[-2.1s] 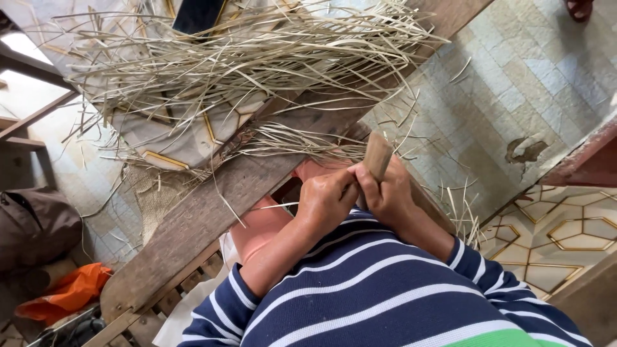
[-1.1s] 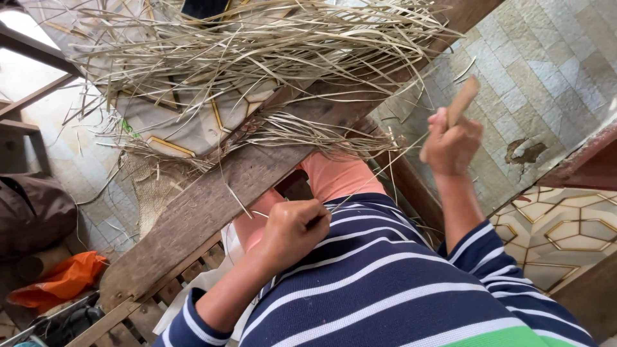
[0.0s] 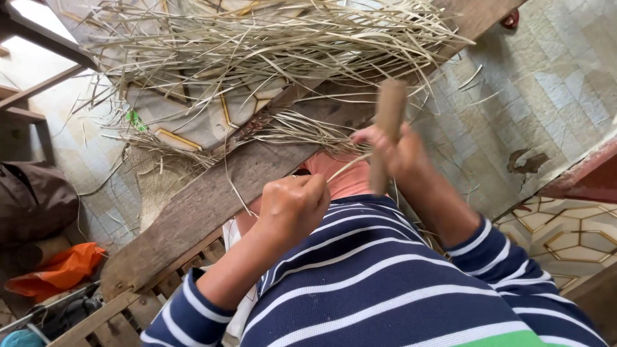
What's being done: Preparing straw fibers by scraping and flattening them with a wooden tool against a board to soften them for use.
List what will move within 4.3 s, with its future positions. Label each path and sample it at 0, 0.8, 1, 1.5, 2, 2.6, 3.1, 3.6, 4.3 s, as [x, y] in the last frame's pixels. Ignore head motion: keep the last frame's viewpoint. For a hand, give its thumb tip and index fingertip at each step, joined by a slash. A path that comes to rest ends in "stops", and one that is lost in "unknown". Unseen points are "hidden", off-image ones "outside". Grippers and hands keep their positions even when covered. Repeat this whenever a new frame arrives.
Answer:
flat wooden scraping tool: [387, 135] [329, 141] [323, 159] [399, 105] [336, 175] [366, 141] [338, 138] [328, 150] [450, 82]
single straw strand: [345, 168] [313, 185] [254, 233] [330, 179] [263, 203] [330, 167] [322, 187] [257, 231] [318, 198]
left hand: [322, 191]/[314, 201] [310, 200]/[298, 168] [323, 194]/[319, 193] [305, 210]/[307, 210] [316, 204]/[323, 186] [319, 190]/[307, 201] [314, 205]/[308, 211] [326, 195]/[326, 194] [303, 211]/[307, 218]
right hand: [356, 147]/[356, 149] [321, 151]/[337, 158] [314, 162]/[329, 171] [386, 115]/[395, 133] [320, 168]/[337, 188] [346, 142]/[352, 143] [326, 149]/[340, 158] [322, 159]/[338, 167] [436, 86]/[430, 111]

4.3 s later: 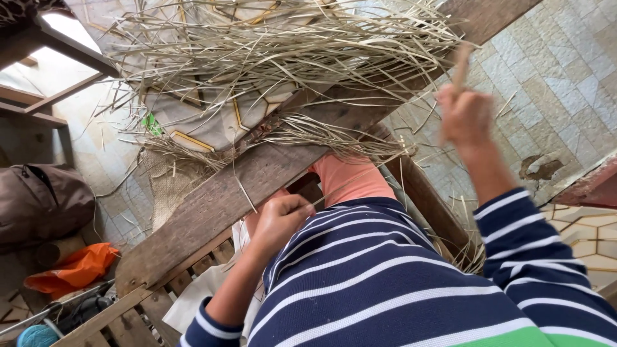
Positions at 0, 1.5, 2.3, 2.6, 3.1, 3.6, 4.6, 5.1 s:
flat wooden scraping tool: [458, 82] [347, 170] [399, 136] [413, 135] [374, 140] [345, 146] [361, 145] [329, 159]
single straw strand: [326, 196] [264, 208] [344, 175] [319, 154] [232, 144] [294, 172] [332, 172] [266, 212]
left hand: [311, 208]/[315, 215] [329, 214]/[339, 198] [317, 195]/[325, 187] [270, 177]/[274, 167] [309, 155]/[316, 152] [260, 162]/[270, 161] [324, 180]/[325, 175] [327, 184]/[324, 188]
right hand: [444, 85]/[438, 111] [328, 173]/[343, 190] [388, 152]/[385, 149] [402, 147]/[396, 153] [354, 160]/[340, 154] [334, 176]/[329, 172] [344, 138]/[328, 148] [316, 171]/[330, 175]

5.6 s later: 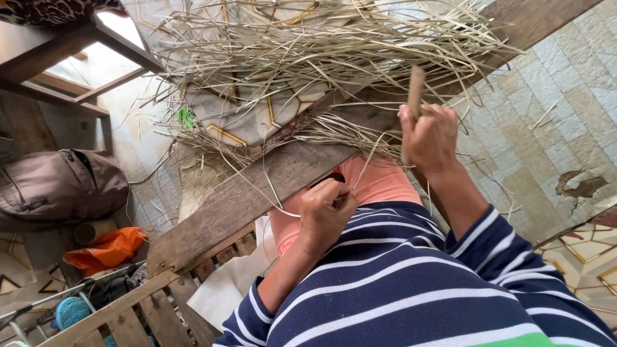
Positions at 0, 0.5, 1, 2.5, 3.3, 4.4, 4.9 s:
flat wooden scraping tool: [412, 111] [355, 173] [374, 171] [431, 218] [481, 174] [543, 122] [476, 199]
single straw strand: [362, 171] [284, 225] [324, 178] [306, 191] [327, 184] hidden hidden
small bundle of straw: [352, 134] [352, 134] [352, 134] [352, 134] [352, 134] [442, 119] [398, 167]
left hand: [350, 193]/[350, 198] [353, 192]/[350, 190] [277, 183]/[277, 181] [202, 146]/[204, 136] [184, 172]/[180, 170] [364, 137]/[376, 128] [343, 165]/[347, 164]
right hand: [389, 114]/[397, 130] [352, 187]/[362, 185] [379, 182]/[385, 183] [434, 222]/[412, 212] [460, 182]/[455, 166] [520, 132]/[516, 137] [458, 201]/[458, 206]

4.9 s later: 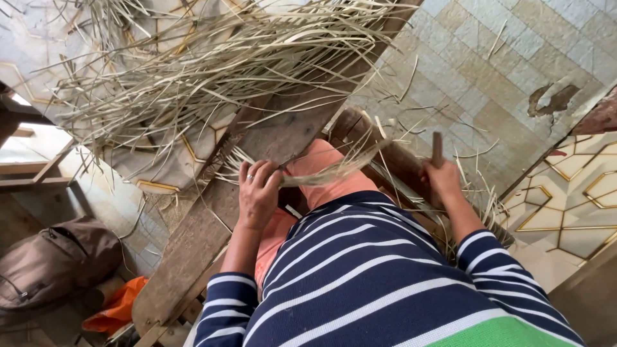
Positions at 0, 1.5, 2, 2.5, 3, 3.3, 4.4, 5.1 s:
flat wooden scraping tool: [437, 156] [533, 124] [580, 87] [382, 147] [373, 134] [320, 161] [297, 173] [293, 177]
single straw strand: hidden [533, 123] outside [396, 88] [336, 161] [291, 107] [278, 179] [275, 187]
small bundle of straw: [308, 176] [283, 201] [277, 194] [236, 189] stops
left hand: [278, 176]/[282, 174] [232, 209]/[238, 206] [274, 220]/[260, 182] [305, 194]/[308, 183] [280, 228]/[280, 229] [290, 203]/[292, 194] [276, 201]/[269, 199] [277, 202]/[273, 201]
right hand: [420, 164]/[422, 168] [501, 121]/[507, 117] [554, 79]/[550, 81] [371, 137]/[359, 152] [353, 133]/[348, 138] [300, 168]/[304, 168] [274, 186]/[282, 184] [273, 190]/[278, 187]

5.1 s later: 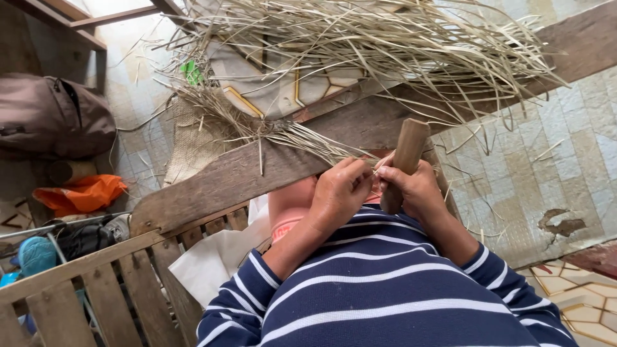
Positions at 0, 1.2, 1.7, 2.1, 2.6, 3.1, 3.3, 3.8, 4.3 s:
single straw strand: [380, 166] [377, 171] [377, 168] [375, 172] [378, 173] [380, 174] [380, 172] [415, 134] [385, 162]
left hand: [372, 180]/[371, 177] [368, 182]/[367, 185] [369, 181]/[365, 185] [369, 182]/[365, 187] [369, 182]/[370, 182] [369, 181]/[368, 181] [369, 185]/[370, 184] [370, 189]/[369, 190] [373, 186]/[376, 181]
right hand: [376, 167]/[380, 167] [375, 174]/[377, 173] [370, 173]/[374, 175] [370, 180]/[374, 182] [371, 181]/[373, 176] [367, 184]/[372, 177] [371, 186]/[376, 180] [370, 193]/[373, 187] [377, 170]/[379, 178]

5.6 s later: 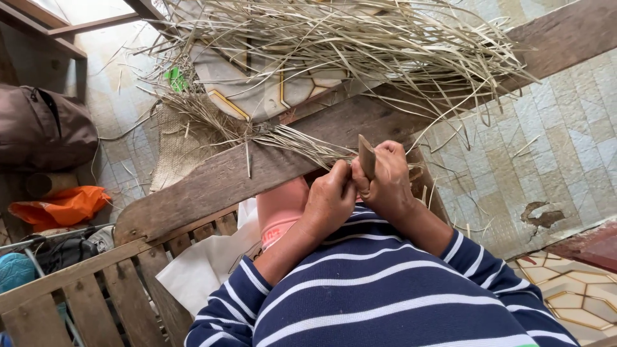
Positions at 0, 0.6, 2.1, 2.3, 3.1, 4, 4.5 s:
flat wooden scraping tool: [367, 161] [397, 123] [568, 88] [549, 124] [443, 142] [461, 138] [371, 163]
single straw strand: [351, 170] [365, 154] hidden [253, 149] [343, 184] [303, 195] [308, 119]
left hand: [354, 180]/[349, 181] [347, 174]/[346, 166] unknown
right hand: [354, 163]/[358, 165] [380, 119]/[387, 136] [570, 77]/[544, 102] [537, 115]/[524, 117] [419, 133]/[423, 141] [437, 135]/[432, 136] [346, 168]/[340, 168]

